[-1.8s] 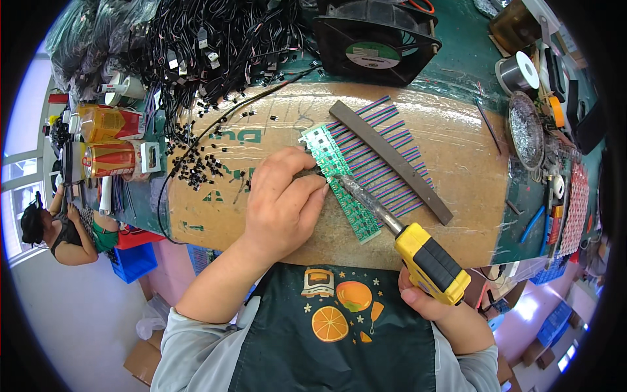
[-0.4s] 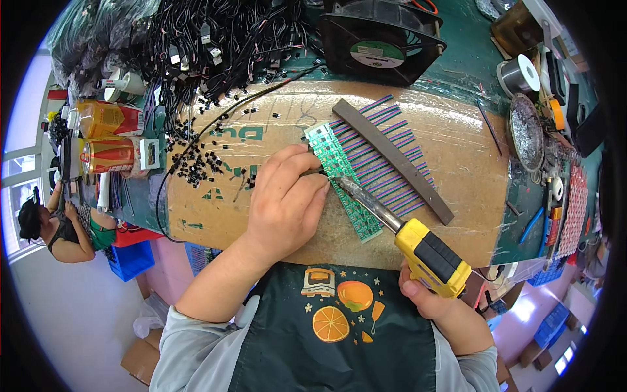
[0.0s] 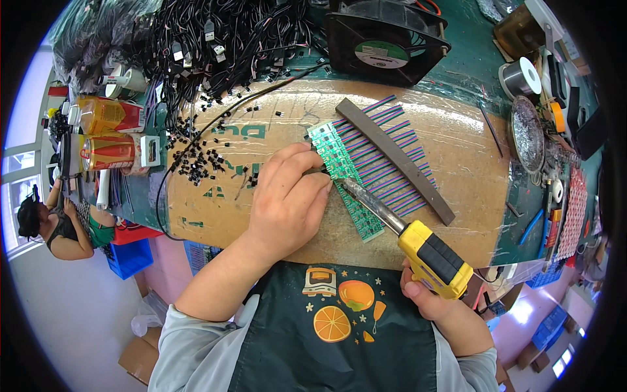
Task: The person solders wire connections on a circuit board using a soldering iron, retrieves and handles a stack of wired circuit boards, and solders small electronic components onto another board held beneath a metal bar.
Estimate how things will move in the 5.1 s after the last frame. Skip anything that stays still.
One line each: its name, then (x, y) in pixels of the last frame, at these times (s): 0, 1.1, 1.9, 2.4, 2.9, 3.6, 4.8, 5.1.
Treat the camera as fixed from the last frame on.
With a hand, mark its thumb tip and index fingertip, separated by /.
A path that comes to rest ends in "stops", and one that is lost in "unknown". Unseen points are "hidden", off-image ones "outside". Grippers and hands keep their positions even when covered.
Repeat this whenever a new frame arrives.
yellow and black soldering gun: (419, 244) (435, 238) (412, 230) (422, 219) (423, 237) (420, 249) stops
right hand: (397, 290)/(404, 262) (411, 291)/(409, 249) (382, 282)/(387, 273) (386, 276)/(392, 235) (402, 289)/(406, 279) (399, 294)/(405, 283) (401, 294)/(405, 282) (404, 292)/(407, 280)

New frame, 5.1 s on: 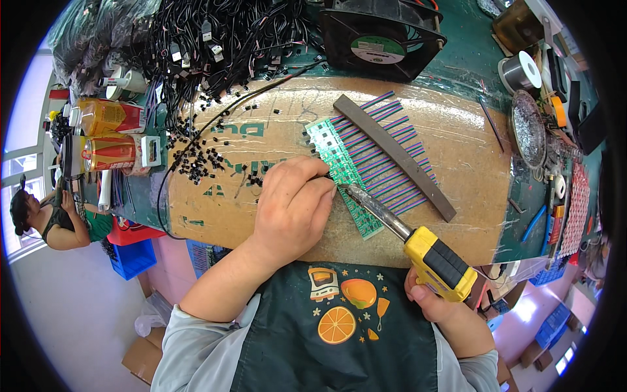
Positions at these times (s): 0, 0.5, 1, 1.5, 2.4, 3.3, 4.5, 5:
yellow and black soldering gun: (424, 247) (519, 223) (538, 212) (438, 248) (424, 234) (430, 242) (422, 252) (423, 254)
small black electronic component: hidden hidden (297, 207) (327, 229) (383, 270) hidden hidden hidden
right hand: (406, 290)/(408, 278) (492, 265)/(492, 222) (509, 243)/(514, 209) (389, 286)/(399, 267) (379, 275)/(383, 262) (404, 293)/(409, 284) (403, 296)/(410, 292) (405, 296)/(413, 292)

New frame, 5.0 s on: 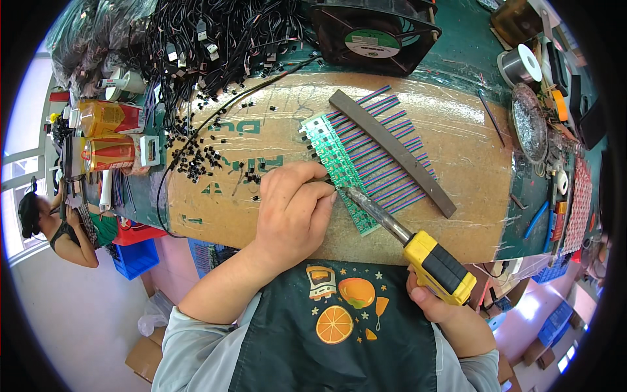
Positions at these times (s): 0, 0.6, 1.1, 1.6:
yellow and black soldering gun: (423, 251) (426, 252) (445, 251) (556, 206)
left hand: (327, 197)/(327, 189) (327, 197)/(328, 189) (328, 196)/(328, 190) (292, 195)/(289, 188)
right hand: (405, 293)/(413, 290) (405, 295)/(413, 292) (423, 292)/(424, 289) (533, 229)/(535, 204)

